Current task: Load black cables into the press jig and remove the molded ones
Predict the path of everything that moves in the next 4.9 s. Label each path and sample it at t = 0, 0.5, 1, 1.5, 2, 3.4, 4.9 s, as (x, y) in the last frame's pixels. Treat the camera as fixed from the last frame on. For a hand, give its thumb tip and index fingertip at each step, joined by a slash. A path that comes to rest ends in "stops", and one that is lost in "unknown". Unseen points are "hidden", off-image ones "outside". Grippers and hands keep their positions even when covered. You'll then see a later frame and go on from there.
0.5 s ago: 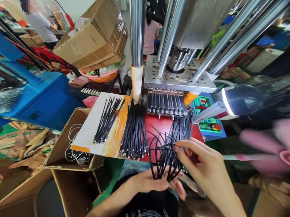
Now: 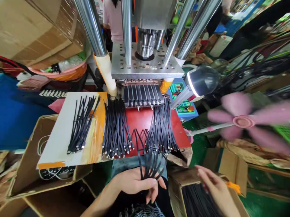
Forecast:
bunch of molded black cables: (150, 164) (122, 149) (85, 125) stops
pair of flat black cables: hidden hidden hidden hidden (137, 136) (133, 130) (124, 94)
left hand: (160, 182)/(163, 194) (110, 175)/(117, 177) (75, 158)/(71, 151) (112, 129)/(111, 134) (143, 136)/(145, 148) (142, 127)/(140, 134) (130, 105)/(132, 103)
right hand: (203, 162)/(201, 164) (108, 143)/(110, 144) (129, 130)/(134, 125) (164, 130)/(166, 135) (156, 141)/(158, 150) (136, 138)/(136, 147) (126, 88)/(131, 92)

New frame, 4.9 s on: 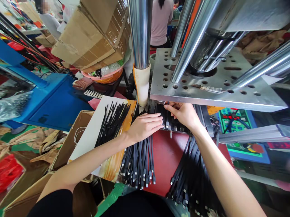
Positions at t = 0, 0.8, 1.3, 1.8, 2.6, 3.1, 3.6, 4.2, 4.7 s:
pair of flat black cables: hidden hidden hidden hidden (158, 173) (182, 187) (177, 191) (174, 183) (175, 127)
left hand: (161, 126)/(164, 124) (163, 136)/(166, 122) (166, 105)/(163, 102) (140, 144)/(137, 146) (166, 183)/(160, 194) (178, 204)/(174, 202) (186, 182)/(181, 187) (199, 184)/(178, 176) (168, 105)/(168, 106)
right hand: (162, 105)/(166, 108) (173, 113)/(168, 112) (171, 101)/(166, 98) (190, 171)/(196, 169) (162, 203)/outside (172, 192)/(164, 198) (177, 183)/(170, 190) (172, 173)/(167, 183) (176, 144)/(183, 156)

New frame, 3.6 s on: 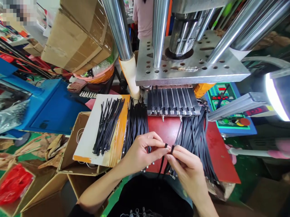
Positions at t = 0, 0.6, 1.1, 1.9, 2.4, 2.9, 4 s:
pair of flat black cables: (165, 157) (161, 151) (164, 110) (165, 100) (165, 99) (163, 97) (163, 97)
left hand: (172, 149)/(170, 155) (180, 146)/(166, 147) (158, 93)/(158, 93) (167, 121)/(168, 110) (168, 107)/(165, 96) (154, 112)/(156, 109) (158, 150)/(155, 160)
right hand: (167, 154)/(163, 161) (162, 146)/(160, 156) (164, 123)/(173, 134) (161, 95)/(163, 97) (173, 99)/(166, 94) (178, 115)/(180, 107) (161, 167)/(165, 179)

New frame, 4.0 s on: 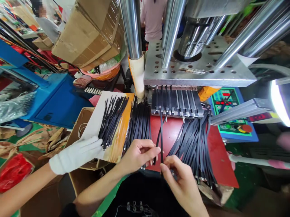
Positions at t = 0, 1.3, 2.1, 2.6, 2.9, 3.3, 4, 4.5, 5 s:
pair of flat black cables: (160, 143) (165, 143) (181, 103) (181, 100) (181, 100) (180, 102) (179, 100) stops
pair of flat black cables: hidden hidden hidden hidden hidden hidden (154, 136) (170, 151) (174, 154)
left hand: (162, 147)/(157, 157) (179, 114)/(172, 121) (176, 120)/(179, 111) (183, 124)/(183, 107) (182, 106)/(181, 95) (179, 93)/(178, 93) (163, 143)/(158, 152) (176, 180)/(168, 189) (183, 156)/(180, 150)
right hand: (163, 164)/(166, 175) (159, 164)/(163, 177) (180, 96)/(182, 102) (192, 104)/(183, 101) (188, 100)/(181, 94) (188, 92)/(180, 87) (194, 152)/(193, 160) (173, 161)/(170, 175) (174, 156)/(170, 167)

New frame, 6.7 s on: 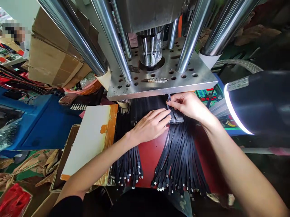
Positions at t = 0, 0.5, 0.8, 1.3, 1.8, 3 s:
left hand: (167, 127)/(170, 120) (176, 132)/(174, 116) (175, 115)/(170, 102) (167, 111)/(169, 105) (127, 177)/(129, 179) (134, 199)/(134, 207)
right hand: (165, 103)/(174, 109) (177, 106)/(171, 101) (176, 103)/(169, 97) (174, 101)/(171, 94) (192, 188)/(196, 193) (208, 194)/(209, 197)

